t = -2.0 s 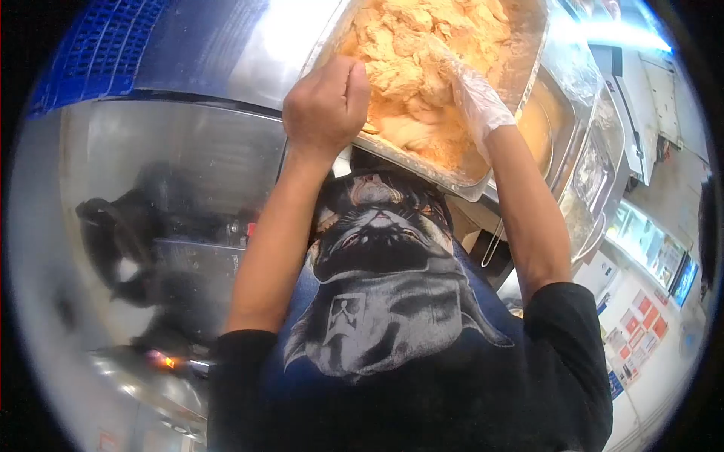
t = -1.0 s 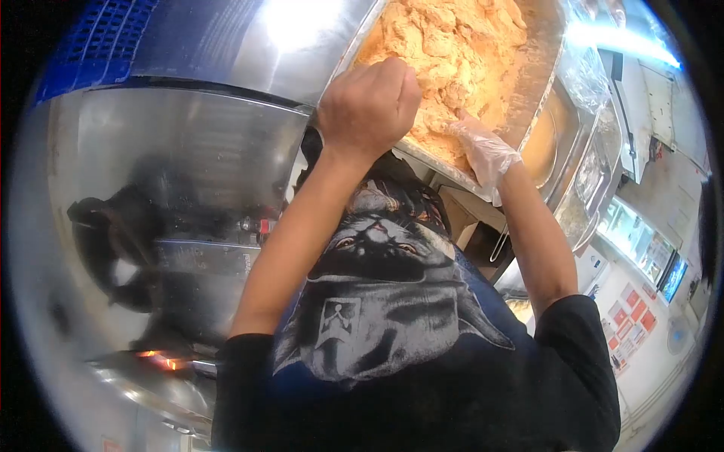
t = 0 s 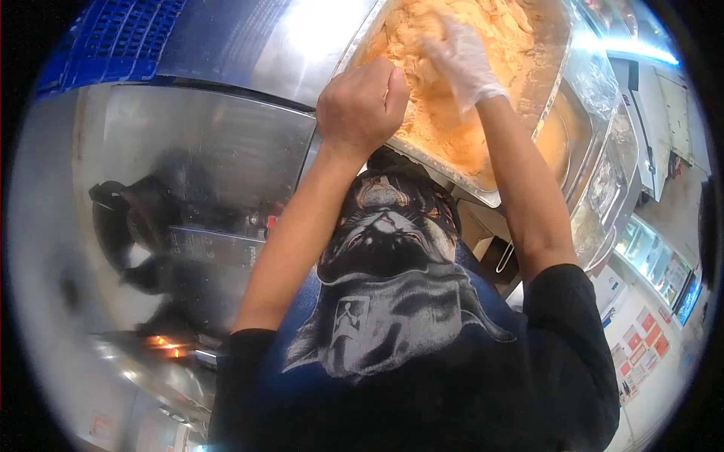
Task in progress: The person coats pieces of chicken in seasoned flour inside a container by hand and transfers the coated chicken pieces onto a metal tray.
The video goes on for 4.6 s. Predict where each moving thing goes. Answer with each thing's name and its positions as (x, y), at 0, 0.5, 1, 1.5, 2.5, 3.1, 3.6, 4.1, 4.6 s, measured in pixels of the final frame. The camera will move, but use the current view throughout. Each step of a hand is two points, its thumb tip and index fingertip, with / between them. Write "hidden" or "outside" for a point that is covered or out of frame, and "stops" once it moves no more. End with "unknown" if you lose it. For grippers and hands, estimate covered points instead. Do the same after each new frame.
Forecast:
heap of floured chicken pieces: (436, 51) (434, 45) (425, 51) (430, 64) (451, 52) (440, 34) (443, 58) (441, 55) (430, 75)
left hand: (395, 72)/(387, 80) (394, 73)/(389, 81) (395, 72)/(387, 79) (382, 72)/(380, 78) (352, 77)/(338, 67) stops
right hand: (420, 41)/(433, 14) (407, 93)/(394, 36) (423, 43)/(429, 15) outside (412, 111)/(381, 99) (426, 38)/(416, 19) (491, 25)/(486, 15) (425, 22)/(424, 14) outside

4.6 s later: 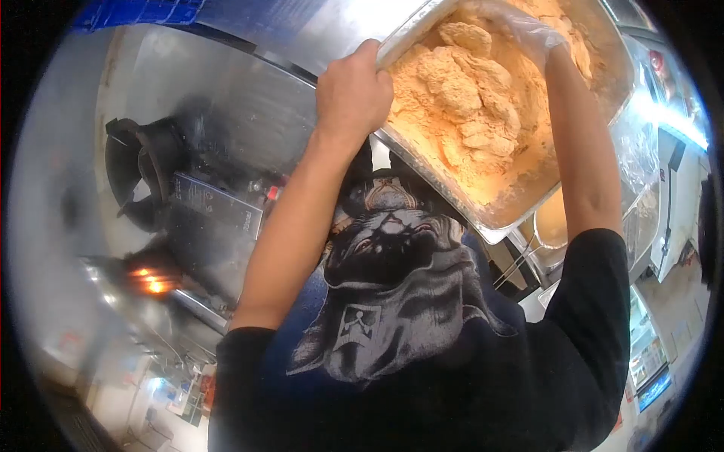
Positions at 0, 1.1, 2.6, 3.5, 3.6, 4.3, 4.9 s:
heap of floured chicken pieces: (469, 90) (474, 84) (497, 81) (487, 92) (487, 98) (499, 84) (506, 69)
left hand: (379, 70)/(373, 55) (378, 72)/(379, 55) (535, 215)/(517, 204) (419, 50)/(411, 50) stops
right hand: outside/(470, 2) (450, 80)/(451, 39) (552, 75)/(551, 55) (540, 74)/(538, 70) (527, 77)/(527, 73) (510, 114)/(511, 108) (512, 112)/(523, 106)

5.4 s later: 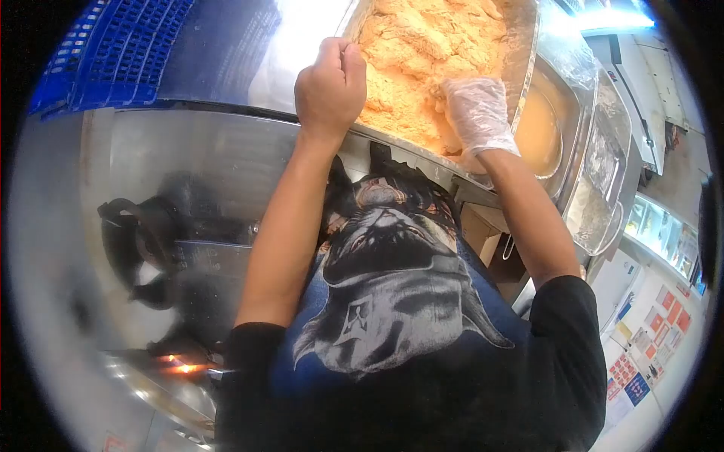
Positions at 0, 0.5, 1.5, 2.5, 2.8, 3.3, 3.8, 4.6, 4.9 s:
shallow metal tray: (604, 147) (604, 147) (607, 233) (573, 101) stops
flour-coated chicken piece: hidden hidden hidden hidden (494, 65) (492, 71) (551, 64) (557, 80) (558, 86)
left hand: (355, 48)/(349, 53) (353, 46)/(349, 49) (602, 161)/(601, 155) (623, 175)/(613, 165) (566, 394)/(559, 372) (602, 394)/(598, 376) (499, 46)/(530, 99) (599, 391)/(607, 355) (587, 422)/(603, 386)
right hand: (449, 101)/(456, 97) (446, 105)/(456, 97) (491, 106)/(483, 85) (488, 94)/(491, 77) (492, 74)/(503, 66) (491, 76)/(498, 73) (564, 61)/(559, 59) (568, 49)/(541, 38) (533, 38)/(498, 35)

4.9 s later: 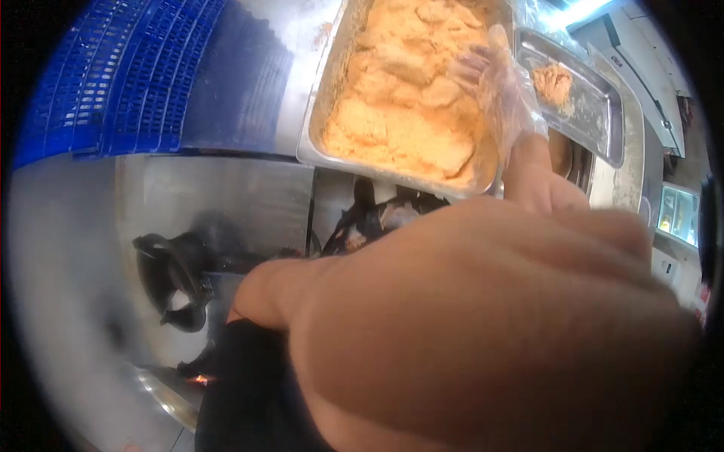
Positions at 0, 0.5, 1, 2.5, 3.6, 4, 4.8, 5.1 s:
flour-coated chicken piece: (441, 93) (441, 93) (441, 93) (399, 118) (393, 113) (396, 122) (400, 118) (396, 114)
left hand: outside/(544, 440) (507, 149)/(489, 134) (480, 146)/(466, 145) (331, 75)/(327, 72) (329, 77)/(324, 73) stops
right hand: (498, 37)/(471, 45) (504, 35)/(461, 43) (445, 59)/(448, 55) (416, 118)/(432, 112) (401, 115)/(396, 109) (413, 112)/(412, 109) (401, 120)/(404, 108) (384, 103)/(387, 106)

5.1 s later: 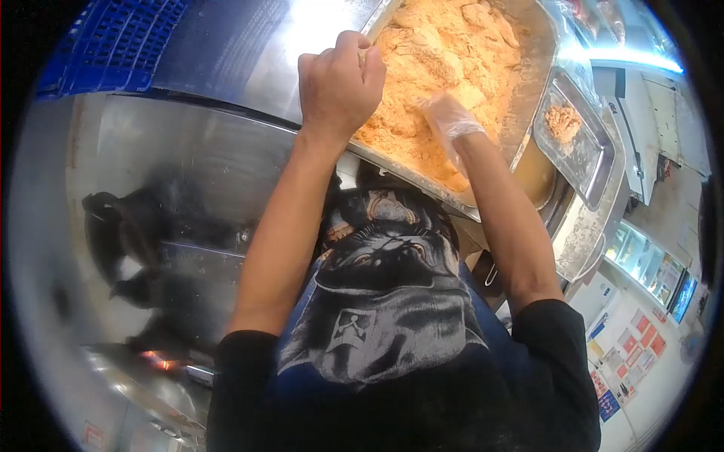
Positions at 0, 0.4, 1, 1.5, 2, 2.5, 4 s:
flour-coated chicken piece: (425, 111) (416, 108) (422, 107) (427, 100) (421, 98) (417, 106) (424, 87)
right hand: (408, 91)/(406, 93) (408, 110)/(417, 109) (428, 106)/(434, 110) (445, 96)/(445, 97) (427, 101)/(430, 96) (414, 106)/(426, 101) (415, 80)/(414, 82)

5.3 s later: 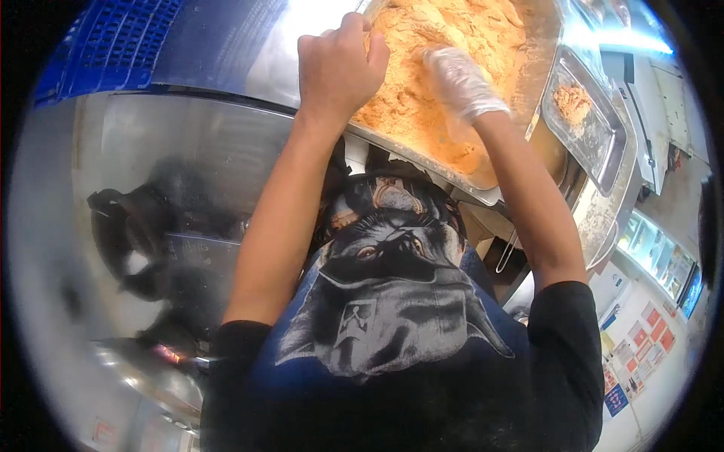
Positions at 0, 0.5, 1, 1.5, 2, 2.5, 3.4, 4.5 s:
flour-coated chicken piece: (430, 70) (422, 78) (444, 115) (428, 110) (430, 103) (506, 116) (483, 104) hidden
left hand: (376, 38)/(366, 31) (376, 37)/(365, 28) (374, 38)/(365, 30) (376, 38)/(367, 30) (376, 39)/(366, 29) (375, 39)/(364, 31) (378, 38)/(367, 33) (499, 151)/(495, 129)
right hand: (419, 79)/(423, 69) (416, 92)/(425, 85) (439, 109)/(444, 102) (431, 116)/(433, 109) (433, 114)/(448, 102) (501, 116)/(507, 112) (500, 113)/(500, 103) (621, 121)/(575, 67)

